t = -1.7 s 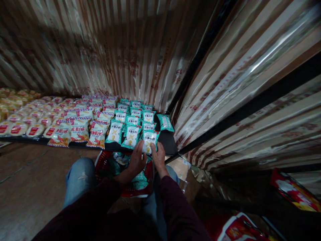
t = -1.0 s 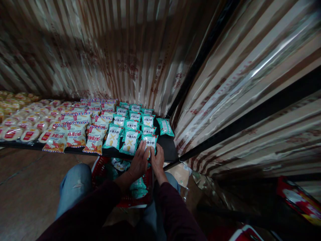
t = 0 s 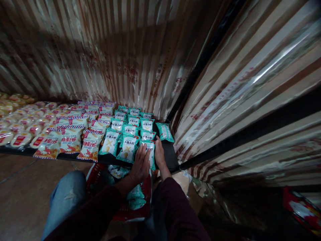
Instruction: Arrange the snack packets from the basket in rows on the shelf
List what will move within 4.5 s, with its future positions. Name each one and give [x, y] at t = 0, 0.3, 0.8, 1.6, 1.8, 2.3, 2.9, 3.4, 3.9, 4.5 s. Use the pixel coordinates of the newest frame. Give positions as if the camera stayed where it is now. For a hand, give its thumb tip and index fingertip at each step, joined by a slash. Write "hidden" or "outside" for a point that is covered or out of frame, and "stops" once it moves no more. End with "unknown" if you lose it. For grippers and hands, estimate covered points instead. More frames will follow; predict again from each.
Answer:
left hand: [147, 162]/[151, 150] [149, 161]/[152, 149] [150, 158]/[152, 147] [149, 157]/[153, 146] [149, 157]/[153, 146] [149, 156]/[152, 145] [151, 155]/[151, 145] [148, 154]/[147, 144] [148, 150]/[144, 140] [147, 148]/[144, 139]
right hand: [158, 141]/[156, 136] [155, 135]/[154, 131] [156, 135]/[155, 131] [150, 125]/[149, 120] [141, 121]/[142, 117] [143, 119]/[144, 117] [160, 139]/[161, 133] [153, 146]/[158, 139] [152, 143]/[154, 139] [150, 142]/[153, 138]

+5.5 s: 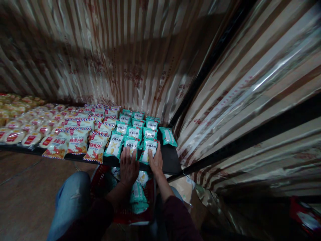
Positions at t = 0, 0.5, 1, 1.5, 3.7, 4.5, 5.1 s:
left hand: [137, 160]/[136, 150] [137, 155]/[137, 146] [140, 155]/[136, 145] [140, 158]/[137, 147] [131, 198]/[129, 195] unknown
right hand: [150, 150]/[158, 142] [148, 149]/[156, 141] [146, 149]/[153, 141] [147, 152]/[155, 144] [137, 191]/[132, 187] [128, 200]/[123, 199] [133, 192]/[134, 185]

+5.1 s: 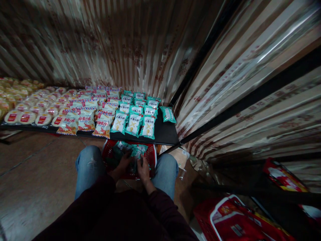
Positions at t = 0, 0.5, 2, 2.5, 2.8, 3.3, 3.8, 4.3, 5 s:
left hand: [135, 156]/[134, 152] [136, 158]/[135, 153] [130, 152]/[130, 156] [130, 158]/[130, 154] [130, 154]/[130, 153] [131, 158]/[131, 150] [133, 155]/[135, 153] [137, 156]/[136, 152] [135, 161]/[137, 158]
right hand: [139, 159]/[140, 155] [142, 157]/[144, 154] [147, 155]/[146, 155] [140, 156]/[140, 155] [142, 155]/[143, 154] [142, 156]/[143, 153] unknown

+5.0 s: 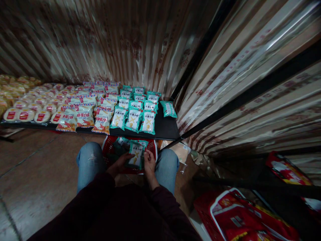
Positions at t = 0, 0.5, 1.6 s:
teal and white snack packet: [136, 155] [137, 156] [156, 146]
left hand: [136, 156]/[137, 153] [137, 157]/[138, 156] [155, 150]/[156, 145]
right hand: [145, 153]/[145, 151] [144, 154]/[143, 152] [163, 146]/[159, 145]

